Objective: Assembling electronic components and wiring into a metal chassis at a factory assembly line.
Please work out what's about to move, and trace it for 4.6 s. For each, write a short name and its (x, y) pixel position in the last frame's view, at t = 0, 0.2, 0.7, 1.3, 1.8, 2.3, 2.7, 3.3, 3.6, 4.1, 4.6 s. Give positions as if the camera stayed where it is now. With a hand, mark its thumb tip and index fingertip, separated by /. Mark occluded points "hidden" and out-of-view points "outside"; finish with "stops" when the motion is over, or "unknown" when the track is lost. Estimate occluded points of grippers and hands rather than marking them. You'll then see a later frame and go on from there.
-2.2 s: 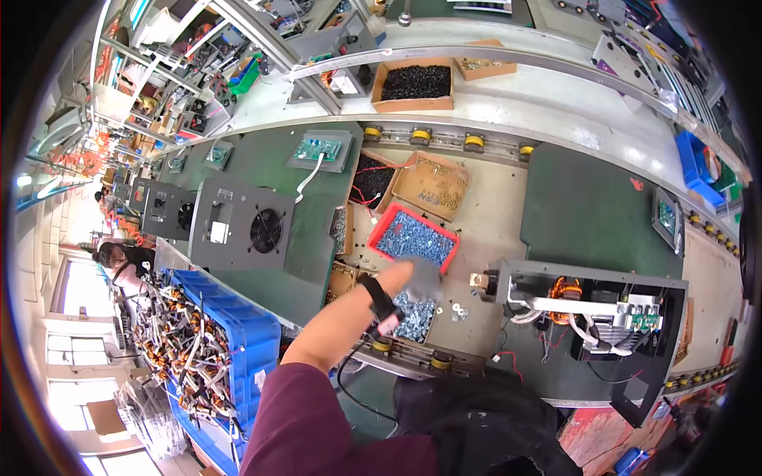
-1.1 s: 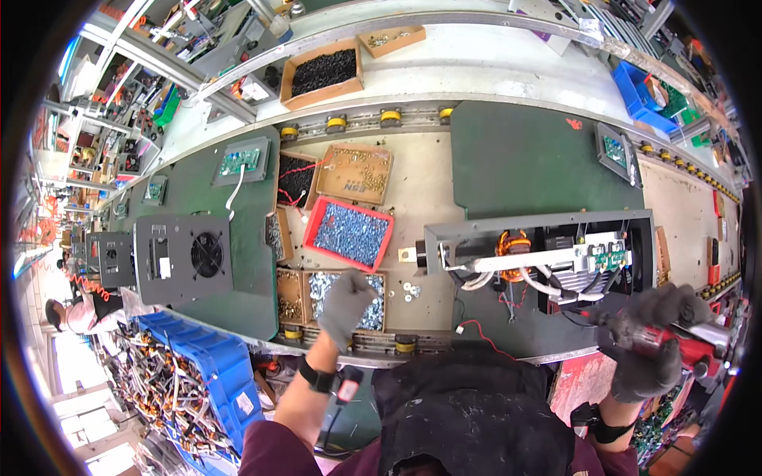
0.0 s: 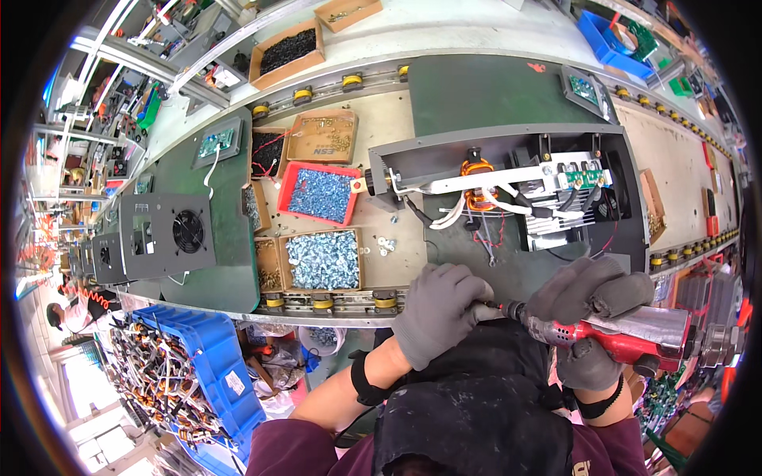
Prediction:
red pneumatic screwdriver: (613, 333) (635, 324) (674, 334) (564, 168) (516, 148) (516, 143) (516, 149) (563, 163) (616, 361) hidden hidden
red wire with white connector: (483, 295) (488, 299) (450, 282) (433, 278) (412, 274) (411, 275) (410, 278) (425, 246) (435, 226) (420, 216) (424, 243)
left hand: (496, 313)/(487, 293) (516, 312)/(505, 286) (512, 319)/(517, 306) (455, 205)/(449, 205) (461, 198)/(456, 201) (463, 195)/(458, 206) (461, 196)/(457, 208) (459, 214)/(453, 218) (444, 240)/(438, 238) (397, 251)/(391, 239) (352, 222)/(355, 216)
right hand: (562, 348)/(578, 300) (618, 336)/(616, 286) (684, 336)/(682, 303) (531, 168)/(541, 104) (472, 155)/(486, 103) (474, 154)/(481, 106) (457, 156)/(455, 131) (498, 183)/(513, 138) (580, 359)/(598, 338) (581, 344)/(597, 330) outside

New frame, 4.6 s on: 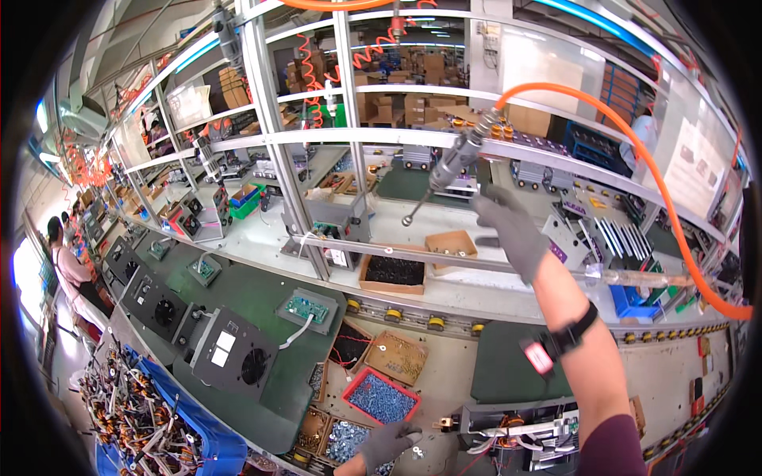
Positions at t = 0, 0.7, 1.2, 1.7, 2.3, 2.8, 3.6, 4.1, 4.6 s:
dark gray metal chassis with electronics: (530, 434) (530, 434) (522, 438) (520, 436) (522, 435) (532, 429) (527, 434) (526, 430) (497, 465)
gray long-shaft pneumatic socket driver: (455, 161) (682, 302) (577, 415) (575, 413) (573, 416) (619, 339) (467, 159) (467, 159) hidden
left hand: (417, 437)/(415, 432) (448, 451)/(439, 403) (447, 442)/(448, 403) (446, 442)/(450, 405) (446, 442)/(448, 408) (441, 439)/(437, 406) (440, 434)/(436, 403) (443, 430)/(434, 402) outside/(329, 471)
right hand: (478, 199)/(486, 191) (695, 302)/(685, 287) (608, 392)/(604, 387) (599, 393)/(594, 398) (598, 395)/(592, 403) (646, 304)/(637, 295) (496, 200)/(513, 168) (603, 466)/(598, 459) (578, 431)/(579, 422)

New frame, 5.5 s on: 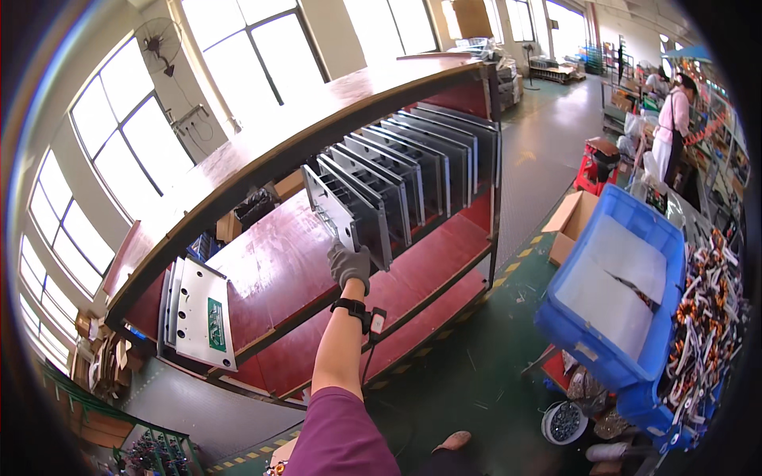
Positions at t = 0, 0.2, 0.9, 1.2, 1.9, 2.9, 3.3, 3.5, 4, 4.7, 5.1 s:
silver metal panel with green circuit board: (330, 208) (322, 204) (328, 475) outside hidden hidden hidden hidden hidden hidden hidden
left hand: (361, 245)/(337, 238) (320, 243)/(310, 236) (241, 475)/(254, 441) outside unknown

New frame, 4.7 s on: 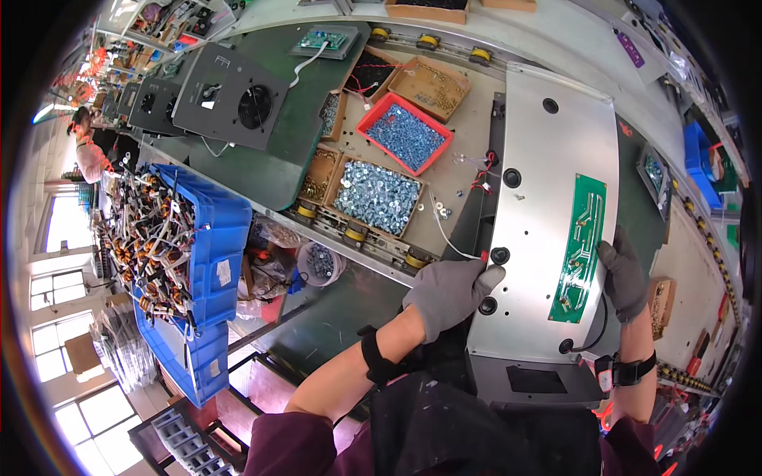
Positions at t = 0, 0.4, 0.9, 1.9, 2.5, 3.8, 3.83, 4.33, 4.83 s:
red pneumatic screwdriver: hidden hidden hidden (556, 409) (529, 422) (481, 436) (496, 443) (607, 298) (608, 288)
silver metal panel with green circuit board: (550, 220) (531, 218) (531, 205) (540, 260) (540, 260) (540, 260) (540, 260) (543, 264) (534, 244)
left hand: (503, 271)/(473, 278) (515, 277)/(485, 280) (334, 183)/(333, 178) (310, 214)/(318, 210) (419, 347)/(430, 347) (442, 321)/(449, 323) (441, 301)/(448, 307) (493, 303)/(471, 298) (476, 308)/(447, 303)
right hand: (602, 241)/(594, 225) (579, 262)/(591, 245) (572, 278)/(590, 243) (541, 429)/(543, 418) (525, 427)/(542, 415) (477, 445)/(473, 424) (497, 451)/(491, 426) (618, 273)/(601, 275) (619, 265)/(599, 260)

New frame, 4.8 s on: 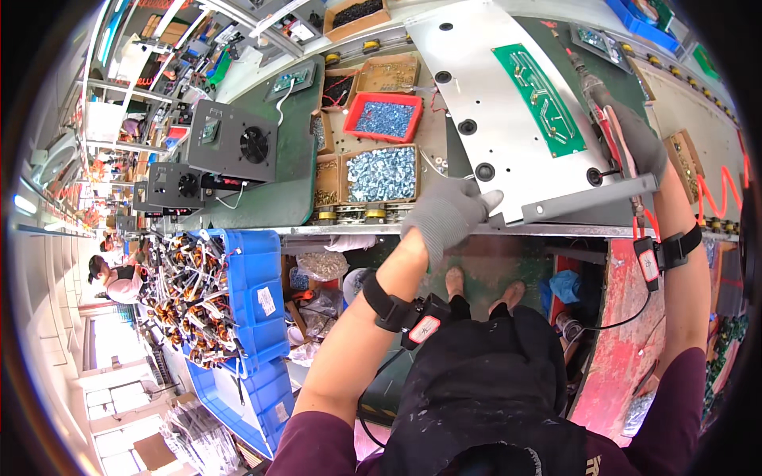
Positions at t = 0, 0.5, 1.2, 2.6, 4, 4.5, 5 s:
red pneumatic screwdriver: (607, 125) (665, 186) (532, 312) (567, 342) (616, 290) (624, 291) hidden
silver metal panel with green circuit board: (506, 107) (506, 100) (529, 109) (534, 97) (523, 57) (515, 80) (515, 80)
left hand: (498, 197)/(474, 214) (455, 217)/(466, 201) (507, 214)/(479, 216) (572, 254)/(566, 269) (575, 220)/(602, 181) (578, 173)/(615, 149) (395, 138)/(392, 135)
right hand: (596, 94)/(584, 111) (675, 168)/(650, 163) (506, 342)/(532, 305) (548, 370)/(570, 334) (605, 315)/(616, 283) (613, 327)/(630, 281) (632, 332)/(636, 320)

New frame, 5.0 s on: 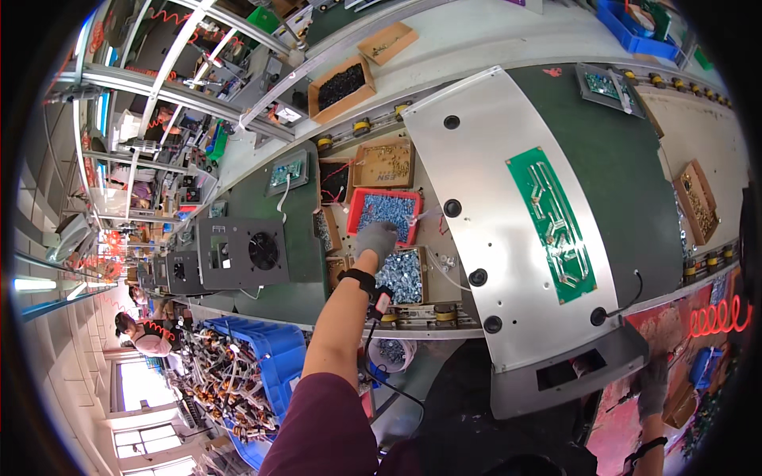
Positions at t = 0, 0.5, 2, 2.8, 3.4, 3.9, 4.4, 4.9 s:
red pneumatic screwdriver: hidden hidden (494, 230) (517, 219) (456, 268) (463, 333) (518, 341) (542, 354)
left hand: (395, 235)/(393, 229) (395, 225)/(390, 219) (460, 230)/(493, 265) (450, 269)/(465, 276) (446, 248)/(483, 288) (445, 251)/(487, 278) (444, 286)/(480, 302) (452, 292)/(477, 297)
right hand: (641, 378)/(645, 365) (668, 363)/(679, 346) (488, 287)/(472, 205) (484, 258)/(472, 229) (440, 316)/(448, 221) (440, 381)/(462, 294) (508, 375)/(487, 341) (521, 382)/(498, 370)

